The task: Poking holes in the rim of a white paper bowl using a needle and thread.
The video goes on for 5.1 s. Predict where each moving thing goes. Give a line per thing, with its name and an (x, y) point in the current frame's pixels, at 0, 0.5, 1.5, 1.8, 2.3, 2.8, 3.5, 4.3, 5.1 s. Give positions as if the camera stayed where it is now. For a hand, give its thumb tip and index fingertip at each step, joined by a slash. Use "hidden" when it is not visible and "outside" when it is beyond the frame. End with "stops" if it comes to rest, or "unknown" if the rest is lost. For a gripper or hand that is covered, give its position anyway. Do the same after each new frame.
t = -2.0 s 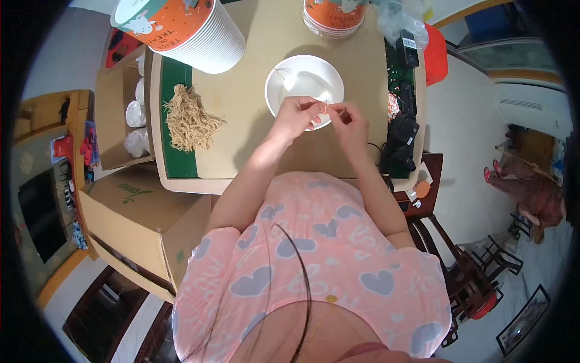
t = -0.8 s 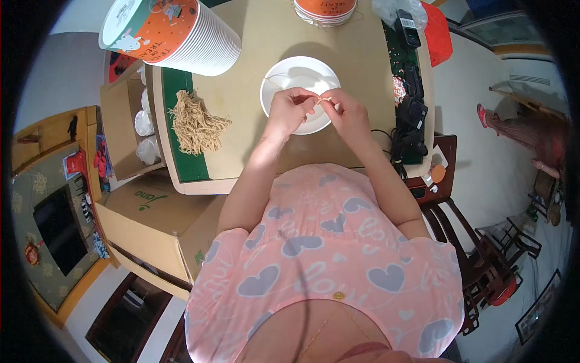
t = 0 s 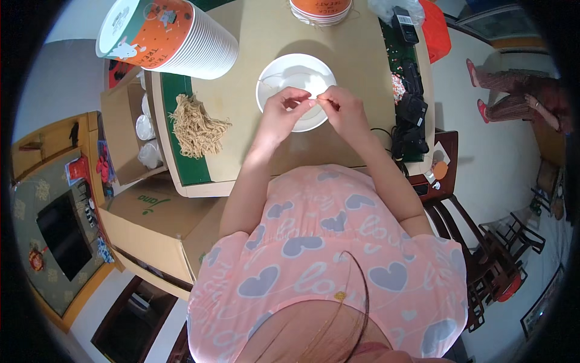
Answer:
orange paper bucket with white inside: (295, 87) (295, 88) (295, 89) (288, 87) (288, 92) (289, 96) (291, 100) (297, 121) (309, 12)
piece of tan twine: (315, 101) (314, 100) (318, 101) (319, 97) (315, 99) (320, 106) (329, 116) (320, 91) hidden
left hand: (311, 101)/(310, 99) (308, 99)/(308, 98) (315, 107)/(314, 107) (312, 108)/(311, 106) (313, 101)/(312, 99) (319, 109)/(318, 106) (326, 125)/(325, 125) (267, 108)/(270, 95) (266, 41)/(264, 22)
right hand: (322, 101)/(325, 101) (320, 105)/(326, 106) (324, 98)/(326, 97) (331, 91)/(332, 91) (322, 104)/(323, 96) (325, 110)/(326, 98) (333, 111)/(336, 108) (332, 92)/(330, 90) (364, 27)/(357, 26)

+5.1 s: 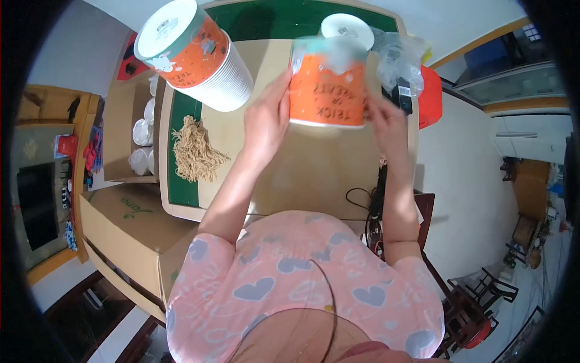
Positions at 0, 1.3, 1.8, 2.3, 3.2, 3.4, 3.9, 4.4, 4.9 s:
orange paper bucket with white inside: (328, 83) (343, 44) (338, 52) stops
orange paper bucket with white inside: (180, 45) (180, 45) (180, 45) (181, 45) (202, 36) (267, 160) (294, 151) (289, 153) (289, 153)
left hand: (285, 98)/(288, 80) (344, 71)/(359, 53) (301, 106)/(308, 83) (227, 119)/(222, 94) (219, 122)/(200, 97) (227, 151)/(223, 127) (244, 151)/(247, 149) (212, 144)/(210, 146) (206, 145)/(206, 146)
right hand: (369, 102)/(363, 98) (402, 56)/(399, 47) (323, 34)/(315, 24) (194, 37)/(183, 23) (298, 3)/(295, 0) (322, 133)/(318, 129) (324, 155)/(330, 140) (350, 159)/(355, 143) (346, 166)/(347, 153)

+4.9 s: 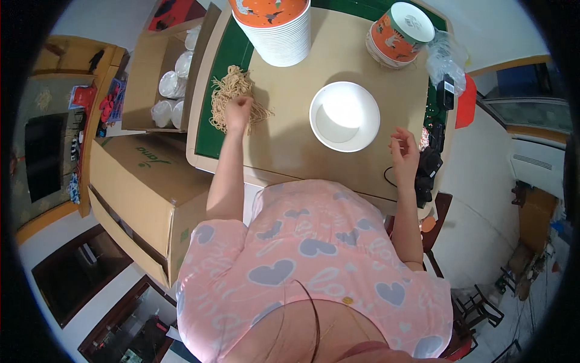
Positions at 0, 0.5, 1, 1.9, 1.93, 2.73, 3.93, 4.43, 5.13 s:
piece of tan twine: hidden hidden (260, 112) (342, 175) (344, 176) (353, 159) (356, 121) (358, 127) (362, 126)
left hand: (249, 98)/(247, 100) (249, 97)/(252, 99) (253, 93)/(251, 95) (315, 184)/(314, 180) (314, 185)/(313, 181) (348, 160)/(349, 157) (348, 121)/(350, 116) (349, 122)/(353, 117) (355, 123)/(359, 119)
right hand: (395, 141)/(398, 129) (394, 147)/(394, 136) (390, 149)/(390, 138) (375, 141)/(367, 145) (382, 143)/(374, 146) (360, 161)/(359, 160) (359, 124)/(363, 122) (362, 130)/(365, 128) (365, 128)/(369, 127)

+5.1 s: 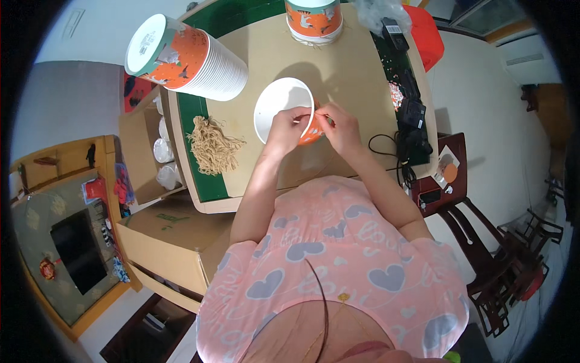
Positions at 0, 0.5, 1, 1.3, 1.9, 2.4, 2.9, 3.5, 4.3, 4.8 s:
piece of tan twine: (316, 116) (328, 118) (321, 113) (322, 114) (320, 116) (321, 115) (322, 120) (320, 117) stops
left hand: (308, 117)/(311, 111) (318, 114)/(318, 113) (318, 113)/(318, 110) (321, 114)/(309, 98) (320, 107)/(322, 113) (324, 110)/(321, 114) (325, 121)/(324, 119) (317, 119)/(317, 117) (316, 118)/(315, 117) (311, 118)/(312, 117)
right hand: (319, 117)/(322, 115) (332, 117)/(332, 111) (322, 115)/(319, 98) (324, 114)/(320, 98) (321, 110)/(321, 108) (326, 114)/(326, 111) (328, 112)/(332, 99) (324, 116)/(327, 97) (323, 116)/(325, 100) (323, 118)/(322, 114)

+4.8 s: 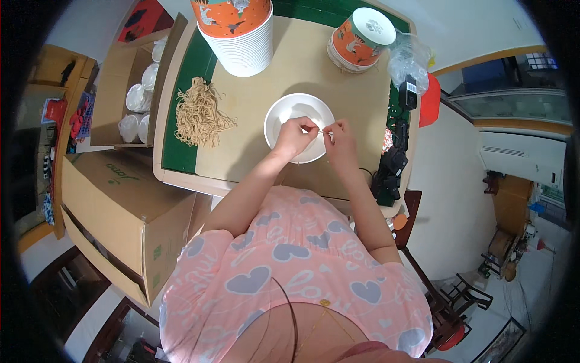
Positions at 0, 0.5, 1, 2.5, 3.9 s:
piece of tan twine: (320, 132) (322, 131) (323, 135) (317, 131) (332, 140)
left hand: (315, 130)/(315, 129) (320, 134)/(320, 129) (317, 136)/(315, 132) (314, 134)/(316, 129) (331, 156)/(327, 161)
right hand: (326, 135)/(326, 131) (328, 135)/(332, 119) (328, 137)/(330, 120) (322, 134)/(325, 133) (333, 134)/(332, 130)

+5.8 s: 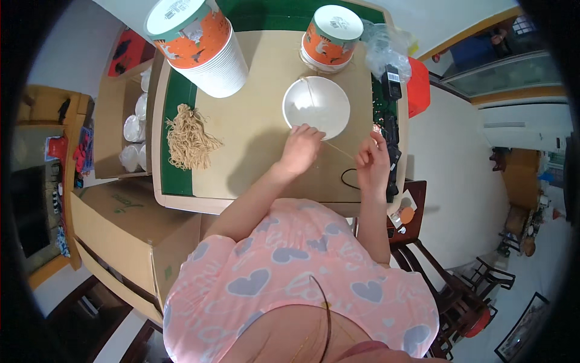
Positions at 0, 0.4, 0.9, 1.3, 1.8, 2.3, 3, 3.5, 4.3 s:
orange paper bucket with white inside: (316, 108) (281, 99) (282, 108) (282, 114) (282, 114) (282, 114) (279, 109) (282, 114) (283, 120)
piece of tan twine: (337, 149) (312, 151) (294, 146) (284, 141) (284, 140) (283, 137) (287, 149) (293, 157) (302, 135)
left hand: (318, 144)/(322, 137) (287, 134)/(293, 128) (283, 141)/(287, 132) (298, 165)/(304, 159) (301, 158)/(295, 161) (300, 157)/(294, 157) (283, 136)/(290, 129) (294, 143)/(301, 135) (297, 133)/(299, 129)
right hand: (374, 142)/(372, 135) (347, 172)/(348, 155) (303, 138)/(301, 138) (301, 162)/(296, 162) (301, 164)/(302, 160) (302, 162)/(302, 163) (294, 139)/(295, 138) (300, 140)/(299, 139) (306, 140)/(308, 136)

